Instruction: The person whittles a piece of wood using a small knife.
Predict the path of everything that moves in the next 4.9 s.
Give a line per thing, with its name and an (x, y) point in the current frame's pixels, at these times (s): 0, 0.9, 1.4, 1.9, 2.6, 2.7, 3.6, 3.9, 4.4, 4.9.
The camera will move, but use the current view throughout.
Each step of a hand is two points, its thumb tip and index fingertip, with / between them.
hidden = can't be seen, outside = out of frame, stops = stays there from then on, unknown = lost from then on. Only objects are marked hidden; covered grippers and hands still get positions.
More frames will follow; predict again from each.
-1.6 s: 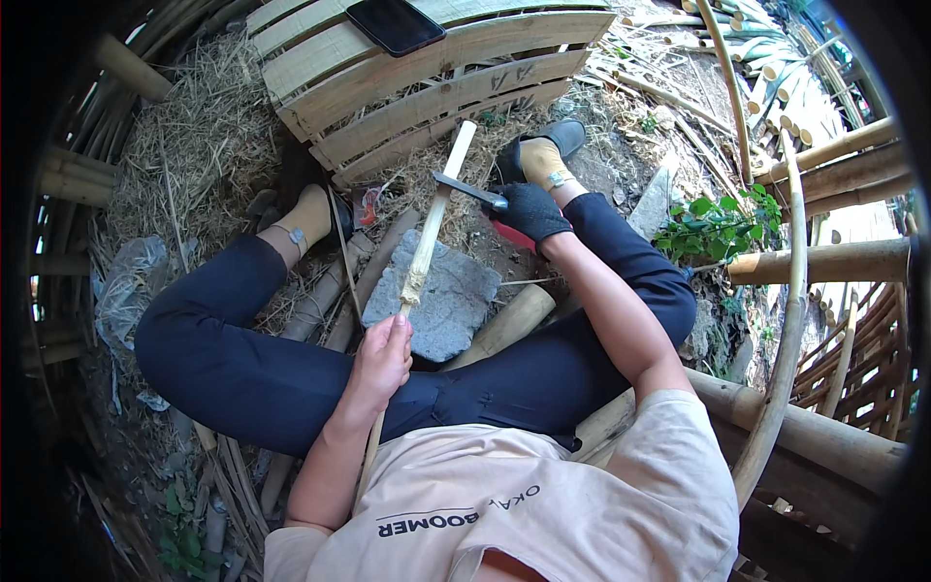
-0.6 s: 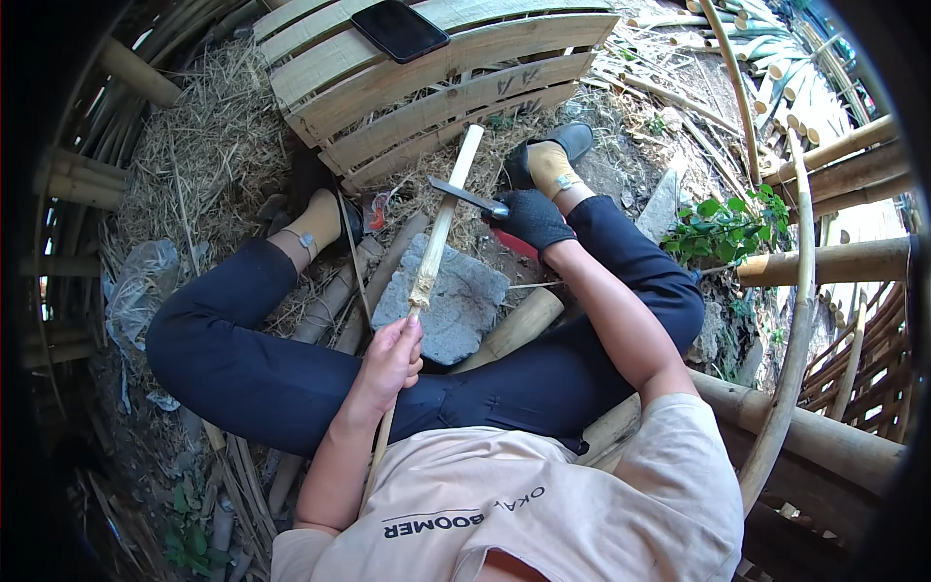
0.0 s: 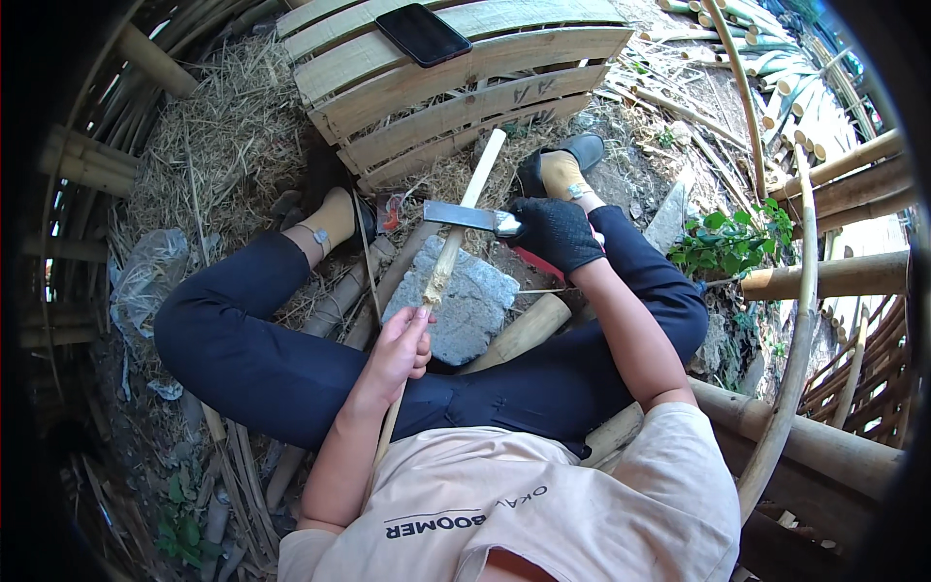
small metal knife: (490, 221) (475, 233) (483, 236) (484, 227) (489, 207) (490, 206) (481, 232) (496, 208) (499, 202) (513, 191)
right hand: (505, 237)/(517, 222) (492, 246)/(502, 242) (489, 252)/(503, 245) (495, 242)/(501, 238) (511, 218)/(511, 216) (510, 219)/(510, 216) (499, 240)/(500, 234) (505, 219)/(514, 217) (517, 214)/(518, 212) (523, 208)/(525, 203)

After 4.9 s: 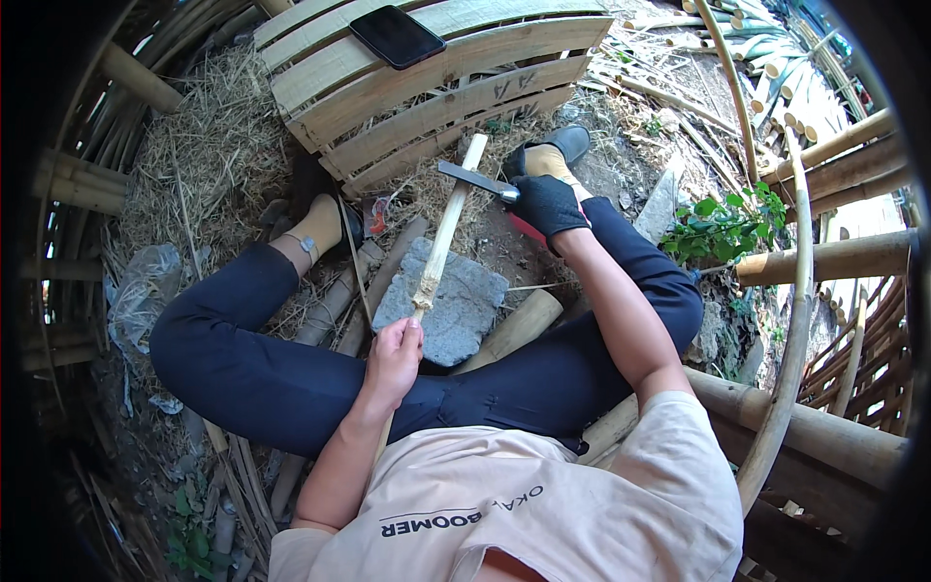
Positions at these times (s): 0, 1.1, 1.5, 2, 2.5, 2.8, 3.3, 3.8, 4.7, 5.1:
small metal knife: (496, 186) (533, 208) (580, 160) (580, 148) (550, 157) (477, 215) (461, 237) (483, 202) (484, 196) (490, 210)
right hand: (507, 202)/(508, 197) (550, 237)/(550, 213) (573, 186)/(580, 171) (569, 178)/(576, 168) (541, 184)/(552, 174) (490, 230)/(496, 216) (477, 250)/(481, 242) (495, 220)/(498, 218) (504, 213)/(506, 206) (504, 221)/(507, 217)

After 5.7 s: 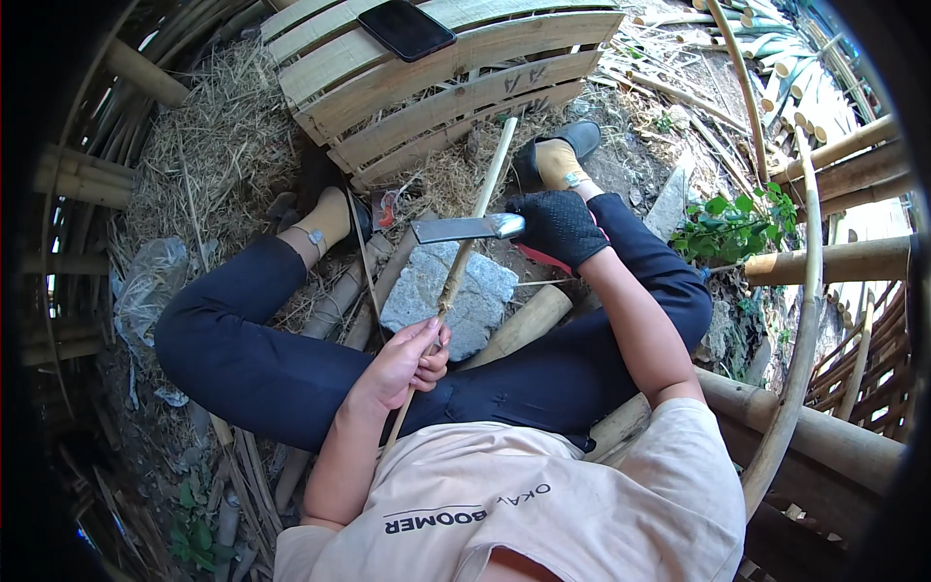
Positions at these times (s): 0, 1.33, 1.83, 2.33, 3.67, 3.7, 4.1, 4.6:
small metal knife: (487, 227) (502, 204) (523, 187) (517, 191) (519, 181) (521, 174) (562, 146) (530, 181)
right hand: (514, 228)/(515, 223) (516, 218)/(516, 208) (528, 208)/(534, 204) (525, 206)/(528, 204) (533, 191)/(535, 188) (538, 184)/(541, 183) (554, 175)/(567, 175) (528, 200)/(536, 194)

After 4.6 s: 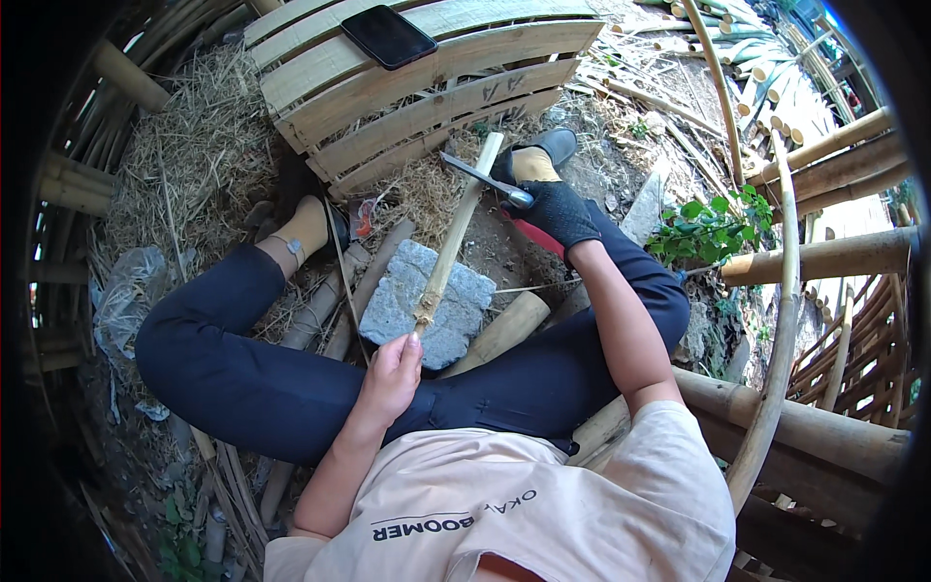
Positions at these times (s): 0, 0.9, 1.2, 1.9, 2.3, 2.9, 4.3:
pale bamboo strip: (428, 304) (410, 293) stops
small metal knife: (506, 189) (452, 249) (445, 255) (449, 237) (460, 225) (451, 228) (451, 228)
right hand: (504, 207)/(512, 202) (458, 268)/(468, 259) (454, 271)/(463, 261) (471, 244)/(473, 240) (477, 230)/(480, 227) (472, 235)/(472, 232) (472, 238)/(476, 233)

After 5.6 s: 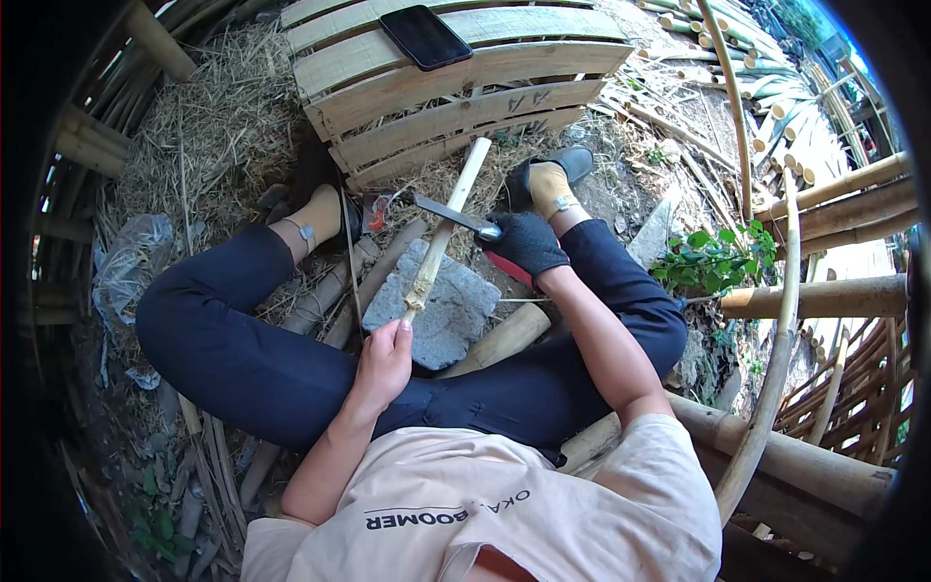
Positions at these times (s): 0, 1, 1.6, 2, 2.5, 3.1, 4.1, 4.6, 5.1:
small metal knife: (474, 224) (488, 216) (496, 215) (484, 218) (522, 187) (498, 199) (562, 166) (484, 233) (450, 254)
left hand: (404, 323)/(404, 343) (410, 327)/(407, 350) (410, 328)/(407, 351) (408, 326)/(404, 349) (411, 335)/(404, 359) (413, 333)/(405, 356) (408, 335)/(404, 362) (403, 323)/(400, 354) (399, 322)/(394, 353)
right hand: (483, 241)/(488, 237) (493, 228)/(500, 225) (501, 227)/(507, 227) (496, 230)/(501, 229) (529, 203)/(535, 203) (509, 216)/(516, 214) (561, 184)/(569, 184) (490, 250)/(500, 240) (468, 262)/(469, 256)

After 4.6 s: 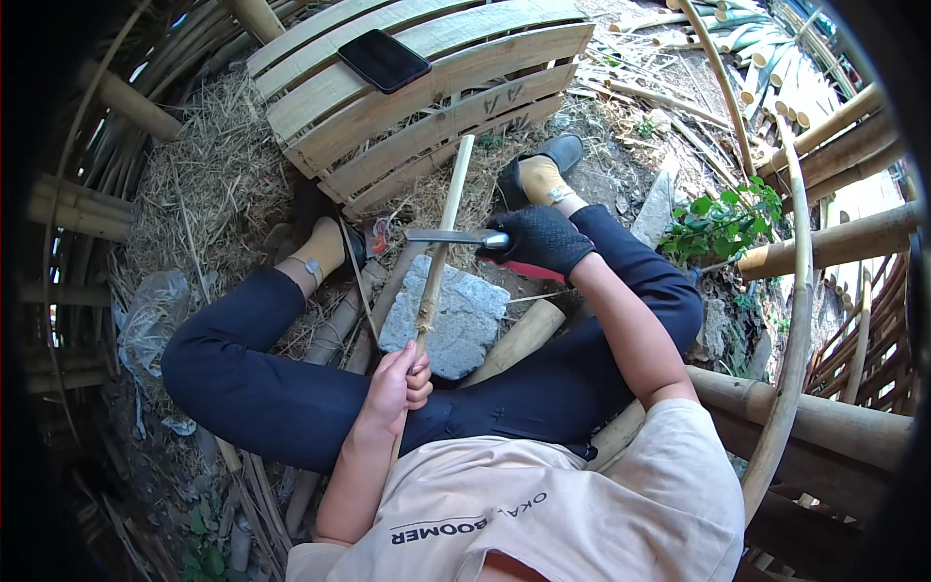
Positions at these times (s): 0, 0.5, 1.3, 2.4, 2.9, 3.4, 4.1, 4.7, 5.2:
pale bamboo strip: (426, 313) (417, 314) (424, 320) (431, 318) (437, 324) (446, 330) (418, 314) stops
small metal knife: (479, 239) (450, 265) (451, 270) (465, 235) (493, 201) (517, 176) (451, 268) (444, 292) (469, 246)
left hand: (412, 340)/(414, 370) (409, 339)/(408, 369) (414, 342)/(415, 373) (418, 344)/(421, 375) (425, 347)/(427, 380) (433, 352)/(433, 384) (408, 339)/(410, 371) stops
right hand: (487, 255)/(496, 243) (469, 270)/(470, 263) (468, 278)/(470, 272) (482, 245)/(483, 243) (510, 213)/(511, 211) (520, 193)/(531, 193) (466, 282)/(474, 273) (466, 302)/(469, 294) (488, 254)/(490, 253)

